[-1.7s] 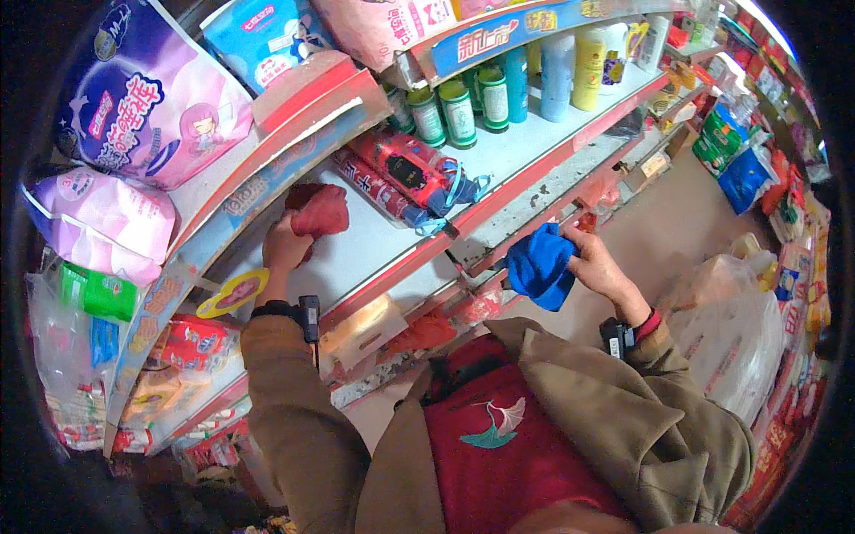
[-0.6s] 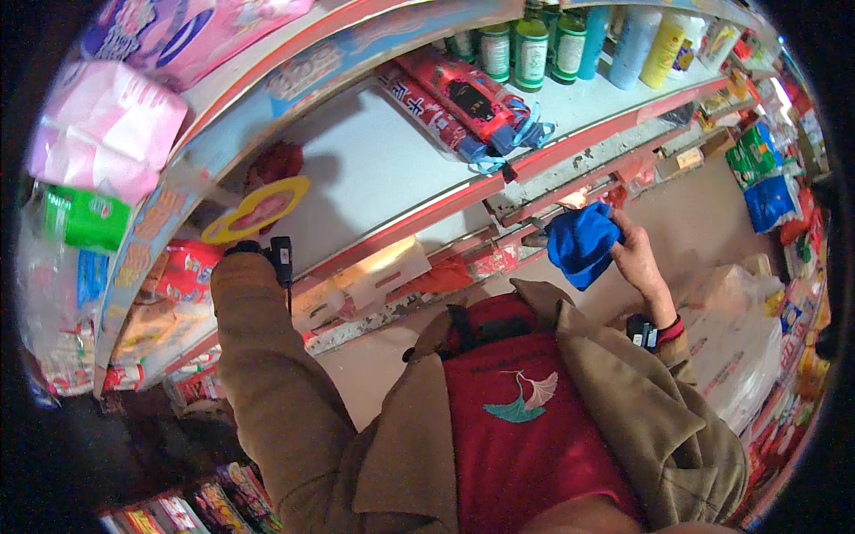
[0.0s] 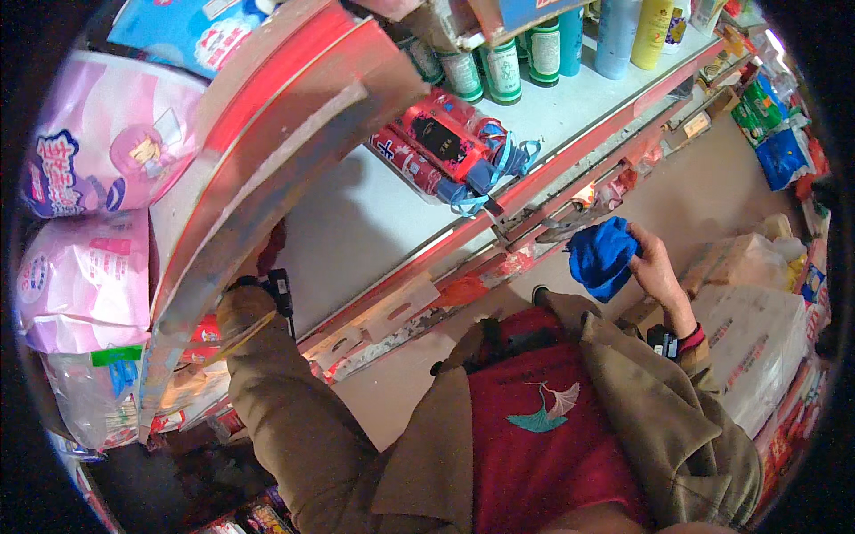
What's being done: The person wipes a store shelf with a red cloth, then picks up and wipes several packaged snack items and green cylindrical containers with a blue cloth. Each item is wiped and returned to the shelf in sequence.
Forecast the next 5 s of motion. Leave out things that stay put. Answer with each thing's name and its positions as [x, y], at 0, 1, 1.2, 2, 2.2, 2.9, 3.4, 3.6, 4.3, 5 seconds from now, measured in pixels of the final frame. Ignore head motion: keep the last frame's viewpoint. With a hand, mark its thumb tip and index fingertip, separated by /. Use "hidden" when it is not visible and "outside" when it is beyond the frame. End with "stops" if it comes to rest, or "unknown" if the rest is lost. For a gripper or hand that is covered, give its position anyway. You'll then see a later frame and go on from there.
red cloth: [271, 246] [357, 177] [358, 181] [335, 246] [339, 247] [341, 231] [343, 185] [351, 181] [404, 232] [404, 234]
blue cloth: [603, 258] [617, 250] [615, 245] [620, 261] [612, 277] [611, 258] [639, 267] [633, 265] [614, 250] [574, 97]
left hand: [265, 217]/[248, 202] [350, 197]/[325, 170] [352, 206]/[325, 177] [285, 221]/[269, 204] [286, 217]/[269, 197] [352, 234]/[340, 187] [347, 145]/[339, 134] [349, 155]/[332, 137] [389, 233]/[388, 198] [400, 226]/[393, 195]
right hand: [625, 252]/[617, 232] [639, 245]/[629, 228] [638, 240]/[623, 221] [646, 259]/[633, 229] [639, 277]/[631, 246] [636, 256]/[629, 232] [664, 267]/[658, 241] [658, 264]/[651, 237] [639, 247]/[629, 226] [602, 96]/[591, 53]

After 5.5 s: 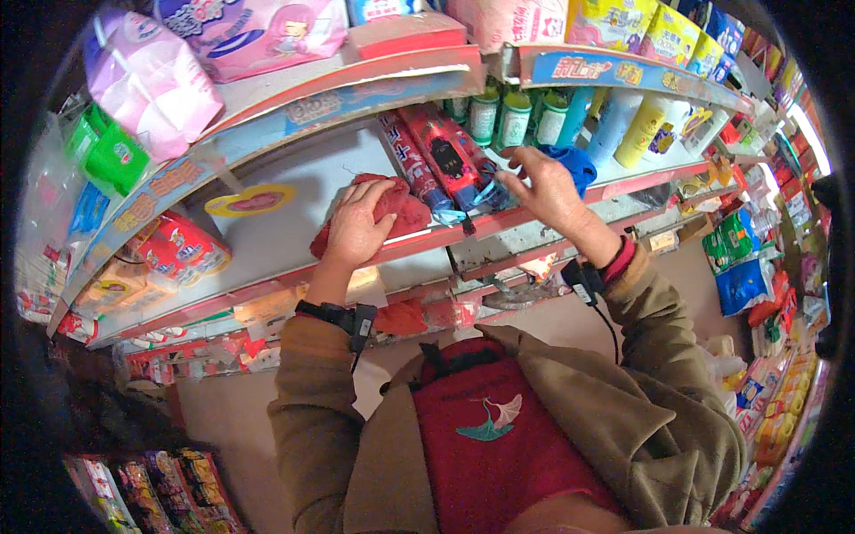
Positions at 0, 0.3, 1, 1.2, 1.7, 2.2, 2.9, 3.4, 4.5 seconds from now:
blue cloth: [572, 167] [572, 167] [572, 167] [572, 167] [572, 167] [572, 167] [572, 167] [556, 163] [588, 310]
red cylindrical package with blue loop: [444, 154] [444, 154] [438, 155] [444, 165] [451, 169] [416, 175] [395, 202] [415, 208] [538, 261]
left hand: [392, 217]/[393, 182] [393, 212]/[380, 174] [379, 189]/[381, 175] [395, 195]/[396, 182] [421, 193]/[408, 161] [442, 211]/[441, 177] [400, 242]/[411, 212] [410, 273]/[416, 235] [502, 312]/[513, 269]
right hand: [502, 176]/[507, 159] [447, 199]/[465, 141] [481, 181]/[490, 173] [490, 186]/[491, 189] [504, 204]/[500, 192] [463, 244]/[476, 189] [553, 200]/[552, 184] [572, 164]/[576, 153] [596, 322]/[586, 300]

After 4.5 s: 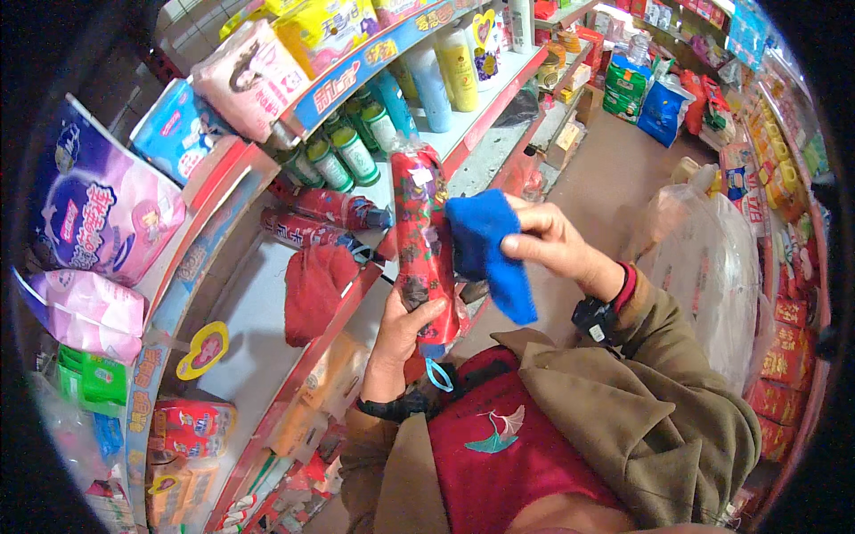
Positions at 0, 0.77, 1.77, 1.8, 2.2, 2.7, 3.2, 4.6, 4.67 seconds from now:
blue cloth: [490, 247] [470, 213] [490, 221] [490, 222] [486, 221] [485, 228] [492, 189] stops
red cylindrical package with blue loop: [423, 244] [454, 217] [462, 204] [459, 206] [457, 205] [454, 211] [466, 219] stops
left hand: [442, 301]/[429, 263] [485, 284]/[458, 247] [497, 288]/[471, 257] [497, 289]/[467, 255] [487, 285]/[478, 265] [492, 294]/[476, 261] [500, 290]/[472, 242] [493, 265]/[469, 238] [493, 263]/[469, 237]
right hand: [503, 250]/[483, 241] [468, 250]/[472, 228] [496, 266]/[494, 242] [495, 266]/[495, 244] [490, 264]/[491, 240] [488, 267]/[487, 241] [485, 225]/[484, 167] [474, 149]/[456, 163] [474, 151]/[457, 166]

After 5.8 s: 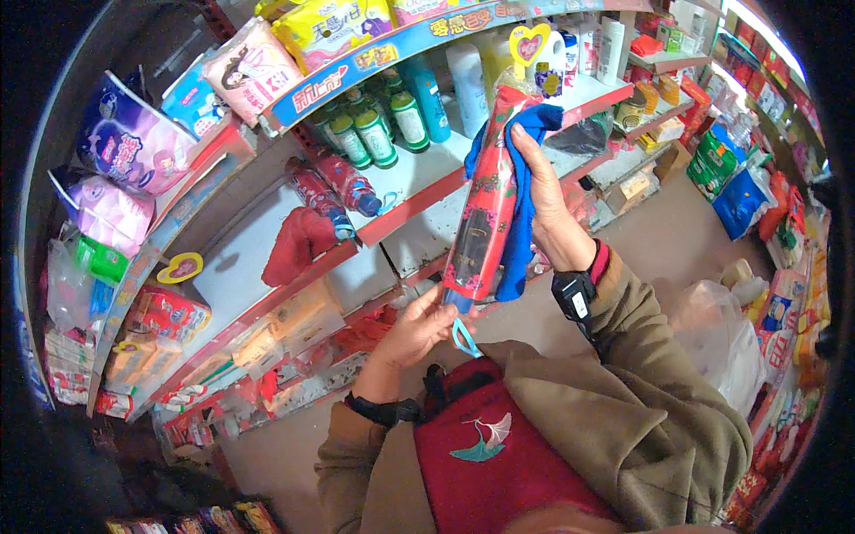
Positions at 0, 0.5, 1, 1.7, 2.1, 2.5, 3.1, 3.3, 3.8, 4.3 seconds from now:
blue cloth: [521, 194] [432, 257] [375, 307] [360, 356] [363, 357] [334, 346] [331, 321] [342, 346] [390, 346] [374, 354]
red cylindrical package with blue loop: [490, 198] [413, 220] [347, 244] [313, 361] [316, 373] [316, 367] [335, 354] [334, 357] [357, 366] [337, 373]
left hand: [453, 297]/[466, 295] [418, 325]/[424, 326] [374, 352]/[377, 346] [291, 388]/[287, 340] [304, 382]/[295, 352] [305, 362]/[292, 348] [320, 350]/[313, 337] [331, 348]/[329, 338] [333, 363]/[337, 354] [314, 375]/[324, 359]
right hand: [514, 130]/[490, 141] [402, 200]/[397, 197] [331, 329]/[336, 298] [364, 406]/[332, 346] [369, 404]/[344, 359] [341, 385]/[316, 343] [331, 336]/[324, 327] [349, 374]/[321, 339] [412, 373]/[378, 340] [386, 378]/[357, 349]

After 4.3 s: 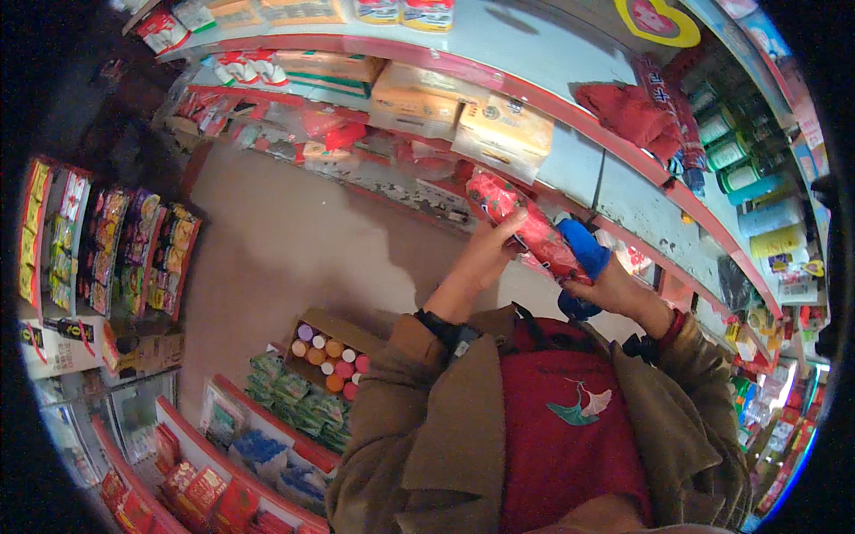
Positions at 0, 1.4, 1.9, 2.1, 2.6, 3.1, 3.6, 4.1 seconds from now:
blue cloth: [583, 258] [556, 294] [580, 294] [587, 294] [678, 263] [702, 299] [731, 276] [739, 280]
red cylindrical package with blue loop: [529, 230] [495, 200] [548, 176] [569, 180] [631, 215] [675, 256] [703, 277] [725, 294]
left hand: [517, 209]/[525, 202] [514, 221]/[514, 189] [557, 225]/[559, 197] [573, 227]/[576, 208] [601, 253]/[612, 236] [623, 264]/[633, 244] [656, 285]/[661, 273] [682, 311]/[683, 301]
right hand: [567, 285]/[569, 234] [538, 277]/[531, 271] [587, 260]/[572, 255] [607, 256]/[591, 259] [693, 261]/[687, 243] [730, 283]/[726, 259] [742, 291]/[733, 270] [751, 294]/[743, 279]

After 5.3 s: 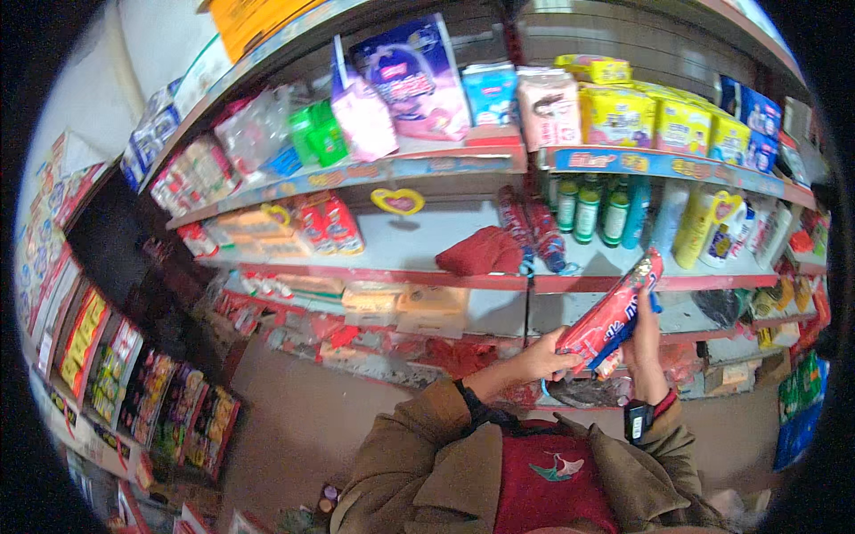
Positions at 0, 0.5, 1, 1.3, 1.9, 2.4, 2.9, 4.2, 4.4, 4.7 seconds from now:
blue cloth: [653, 299] [590, 287] [519, 337] [523, 330] [604, 308] [536, 376] [561, 347] [535, 391] [520, 391] [510, 381]
red cylindrical package with blue loop: [611, 315] [565, 332] [551, 321] [548, 337] [536, 335] [546, 328] [535, 335] [499, 316] [487, 310] [489, 302]
left hand: [580, 358]/[582, 342] [552, 362]/[556, 358] [519, 377]/[521, 374] [515, 381]/[521, 361] [498, 391]/[508, 365] [510, 379]/[515, 370] [505, 359]/[511, 334] [501, 329]/[513, 305] [494, 330]/[510, 310] [492, 320]/[503, 305]
right hand: [646, 289]/[632, 284] [582, 302]/[590, 282] [509, 377]/[502, 355] [536, 350]/[526, 330] [624, 285]/[603, 285] [532, 340]/[529, 330] [530, 380]/[537, 360] [516, 373]/[512, 362] [505, 367]/[500, 355] [504, 353]/[501, 349]

